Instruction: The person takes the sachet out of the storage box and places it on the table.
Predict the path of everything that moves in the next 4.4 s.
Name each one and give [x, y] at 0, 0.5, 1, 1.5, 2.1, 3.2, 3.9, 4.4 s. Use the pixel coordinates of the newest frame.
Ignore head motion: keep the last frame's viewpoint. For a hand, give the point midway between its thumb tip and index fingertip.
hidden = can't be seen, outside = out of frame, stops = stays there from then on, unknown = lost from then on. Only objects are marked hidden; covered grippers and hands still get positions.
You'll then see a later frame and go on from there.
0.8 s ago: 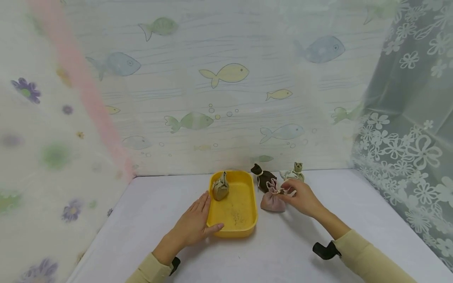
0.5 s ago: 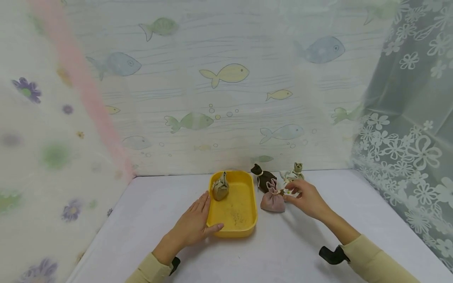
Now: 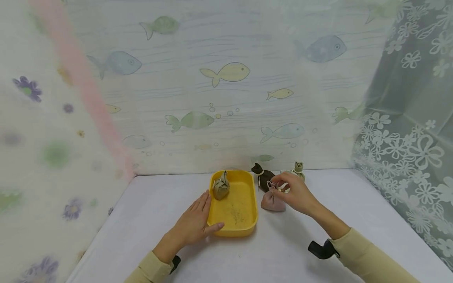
olive-green drawstring sachet: [222, 188] [222, 188] [222, 188] [222, 188] [220, 189] [229, 186] [261, 199] [284, 206]
right hand: [268, 187] [238, 171] [229, 178] [222, 181] [218, 182] [228, 179] [262, 191] [283, 199]

